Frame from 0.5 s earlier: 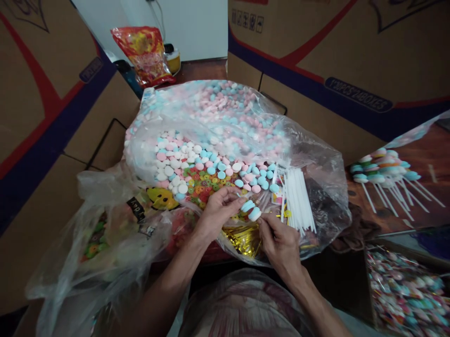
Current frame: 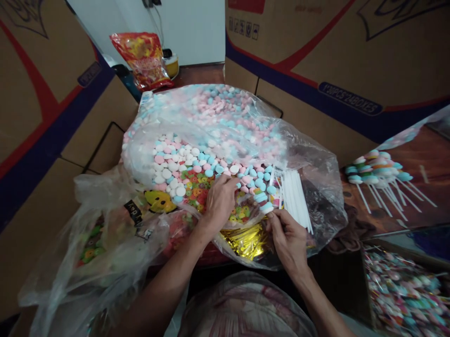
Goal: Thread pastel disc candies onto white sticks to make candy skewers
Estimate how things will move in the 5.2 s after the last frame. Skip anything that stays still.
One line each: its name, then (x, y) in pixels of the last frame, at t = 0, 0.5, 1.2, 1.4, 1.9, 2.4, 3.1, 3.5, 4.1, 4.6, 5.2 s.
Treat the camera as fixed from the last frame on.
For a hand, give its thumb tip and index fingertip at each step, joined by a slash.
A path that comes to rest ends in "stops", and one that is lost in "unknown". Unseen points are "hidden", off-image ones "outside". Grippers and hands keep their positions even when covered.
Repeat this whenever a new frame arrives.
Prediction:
white stick with threaded candies: (264, 203) (263, 204) (263, 204) (262, 204) (263, 204) (261, 205) (261, 205) (259, 205) (252, 206) stops
pastel disc candy: hidden hidden hidden hidden (242, 200) (243, 200) (243, 202) (243, 202) (237, 187) (242, 190) (244, 194)
left hand: (234, 185)/(242, 182) (241, 182)/(250, 177) (232, 184)/(237, 180) (234, 187)/(241, 186) (241, 197)/(245, 195) (242, 199)/(247, 196) (242, 200)/(249, 197) (240, 204)/(248, 203) (239, 187)/(240, 182) (240, 191)/(242, 186) (241, 194)/(247, 190)
right hand: (269, 214)/(266, 222) (269, 215)/(266, 223) (269, 215)/(265, 221) (268, 215)/(264, 221) (269, 215)/(264, 220) (268, 216)/(264, 220) (268, 217)/(263, 220) (267, 217)/(262, 220) (261, 221)/(256, 221) (261, 221)/(256, 224) (258, 217)/(256, 227)

